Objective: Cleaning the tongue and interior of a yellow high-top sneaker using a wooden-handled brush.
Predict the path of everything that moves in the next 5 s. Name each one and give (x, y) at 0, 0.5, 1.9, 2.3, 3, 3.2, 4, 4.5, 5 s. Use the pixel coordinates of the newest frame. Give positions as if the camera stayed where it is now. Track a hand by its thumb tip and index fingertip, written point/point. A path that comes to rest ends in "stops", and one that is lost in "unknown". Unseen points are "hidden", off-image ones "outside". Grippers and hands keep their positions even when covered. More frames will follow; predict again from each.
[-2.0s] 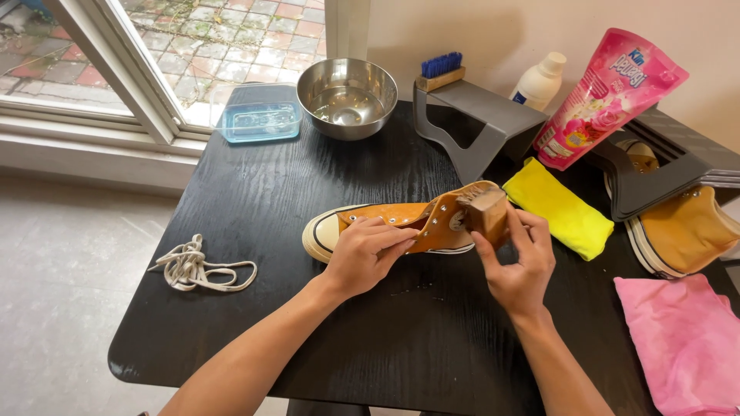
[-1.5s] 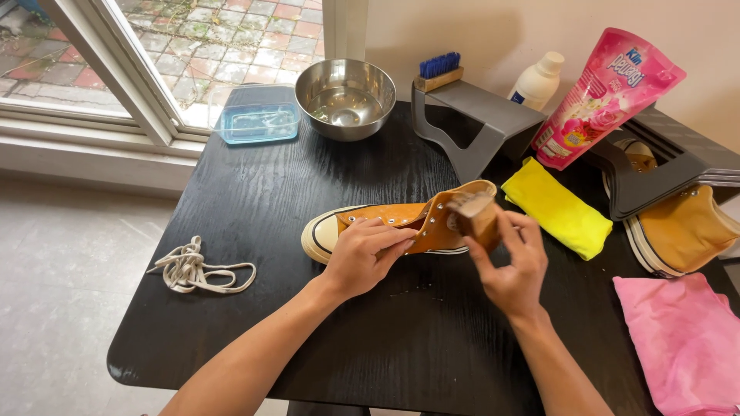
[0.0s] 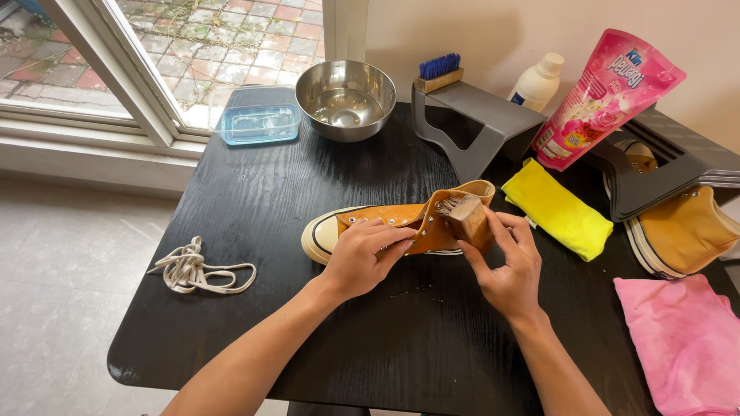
yellow high-top sneaker: (413, 224) (413, 224) (411, 223) (412, 224) (411, 222) (411, 223) (409, 220) (394, 229) (394, 229)
wooden brush with brown bristles: (467, 218) (467, 219) (469, 213) (486, 212) (484, 214) (512, 204) (465, 227) (467, 186) (384, 109)
left hand: (408, 243)/(414, 236) (407, 245)/(413, 237) (406, 245)/(414, 234) (405, 245)/(414, 234) (405, 245)/(415, 234) (406, 245)/(415, 235) (403, 245)/(414, 231) (349, 194)/(361, 189) (319, 174)/(327, 175)
right hand: (460, 241)/(487, 206) (460, 242)/(486, 207) (465, 235)/(492, 206) (475, 234)/(505, 207) (473, 234)/(497, 212) (498, 223)/(521, 213) (452, 250)/(479, 227) (449, 210)/(478, 185) (382, 137)/(401, 98)

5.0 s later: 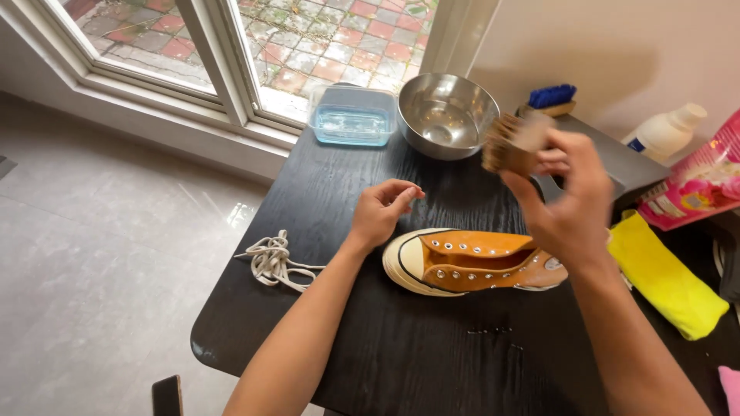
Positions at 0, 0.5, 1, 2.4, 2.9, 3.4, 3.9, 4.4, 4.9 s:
yellow high-top sneaker: (480, 261) (464, 263) (452, 275) (461, 273) (471, 286) (474, 294) stops
wooden brush with brown bristles: (517, 143) (353, 97) (352, 108) (451, 65) (534, 224) (471, 272) (480, 252) (488, 246) (470, 267)
left hand: (414, 190)/(420, 192) (434, 224)/(433, 223) (440, 230)/(446, 227) (442, 250)/(451, 253) (446, 270)/(453, 272) (442, 242)/(447, 240) stops
right hand: (507, 171)/(538, 135) (372, 111)/(363, 87) (369, 119)/(357, 100) (443, 79)/(453, 60) (523, 255)/(538, 223) (486, 285)/(477, 263) (504, 253)/(489, 237) (485, 273)/(460, 249) (483, 266)/(460, 259)

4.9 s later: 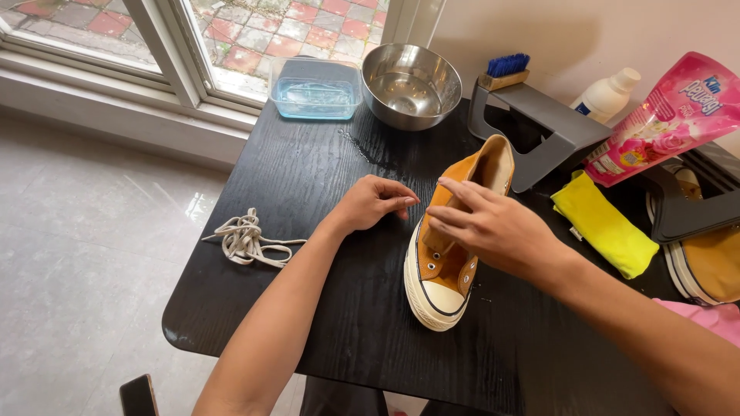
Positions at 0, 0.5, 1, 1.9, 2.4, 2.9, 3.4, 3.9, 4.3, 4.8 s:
wooden brush with brown bristles: (446, 228) (503, 182) (469, 233) (452, 220) (468, 200) (518, 213) (515, 211) (497, 221) (481, 225) (474, 238)
right hand: (459, 226)/(437, 222) (532, 181)/(505, 166) (484, 220)/(458, 218) (438, 253)/(431, 213) (453, 232)/(446, 199) (513, 255)/(521, 211) (498, 242)/(527, 201) (488, 255)/(503, 190) (484, 265)/(485, 214) (481, 279)/(483, 245)

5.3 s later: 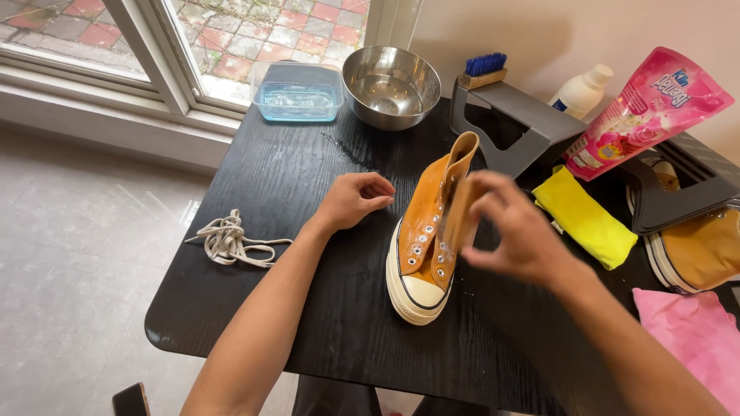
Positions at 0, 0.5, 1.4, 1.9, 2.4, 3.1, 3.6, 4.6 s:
yellow high-top sneaker: (428, 229) (428, 229) (428, 229) (428, 229) (443, 235) (436, 225) (429, 221) (424, 222)
wooden brush with brown bristles: (457, 215) (453, 226) (474, 194) (467, 206) (495, 245) (491, 215) (451, 169) (432, 181)
left hand: (391, 203)/(394, 191) (391, 201)/(393, 190) (394, 218)/(396, 221) (395, 221)/(396, 218) (447, 168)/(429, 184) (431, 163)/(414, 174) (424, 154)/(408, 168) (408, 153)/(401, 168)
right hand: (464, 252)/(477, 218) (457, 268)/(476, 238) (477, 239)/(496, 223) (469, 249)/(494, 231) (498, 293)/(525, 272) (492, 259)/(515, 245) (452, 204)/(465, 196) (445, 211)/(453, 206)

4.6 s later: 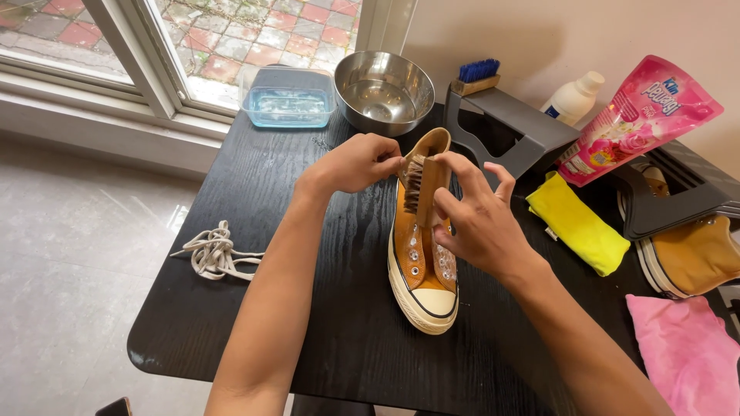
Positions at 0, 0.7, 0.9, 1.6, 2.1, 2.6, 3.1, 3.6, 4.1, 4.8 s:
wooden brush with brown bristles: (427, 191) (447, 259) (462, 251) (454, 215) (456, 250) (449, 199) (467, 207) (445, 267) (447, 292) (444, 296)
left hand: (402, 162)/(395, 177) (417, 162)/(408, 160) (431, 165)/(434, 153) (456, 163)/(446, 143) (431, 171)/(429, 149) (418, 183)/(429, 143) (404, 184)/(415, 151) (407, 183)/(415, 153) (409, 183)/(416, 157) (417, 188)/(415, 161)
right hand: (441, 220)/(449, 216) (467, 301)/(480, 275) (480, 294)/(494, 271) (460, 250)/(468, 226) (466, 290)/(471, 266) (457, 239)/(471, 226) (470, 243)/(484, 231) (462, 311)/(471, 281) (465, 335)/(470, 298) (465, 342)/(470, 304)

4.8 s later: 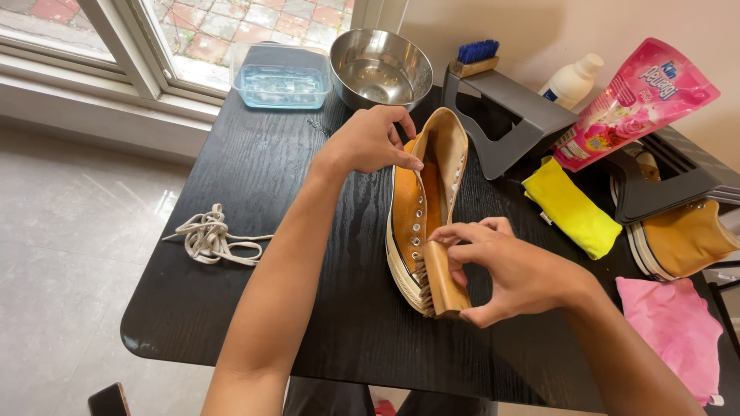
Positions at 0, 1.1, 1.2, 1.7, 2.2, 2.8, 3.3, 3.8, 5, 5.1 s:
yellow high-top sneaker: (422, 214) (427, 213) (427, 213) (427, 213) (427, 213) (427, 213) (427, 213) (427, 213) (412, 196) (410, 196)
wooden brush with brown bristles: (442, 278) (438, 264) (456, 258) (466, 246) (463, 218) (462, 222) (471, 228) (460, 253) (496, 230) (512, 215)
left hand: (415, 170)/(412, 143) (380, 152)/(372, 153) (381, 153)/(373, 154) (382, 159)/(375, 160) (383, 160)/(376, 161) (382, 162)/(376, 163) (394, 140)/(394, 143) (366, 119)/(381, 136) (338, 124)/(356, 152) (331, 126)/(353, 155)
right hand: (461, 324)/(468, 286) (456, 301)/(459, 266) (477, 297)/(483, 263) (477, 288)/(490, 259) (465, 252)/(482, 238) (459, 256)/(482, 240) (467, 265)/(497, 253) (472, 293)/(503, 283) (497, 256)/(527, 254) (507, 241)/(539, 239)

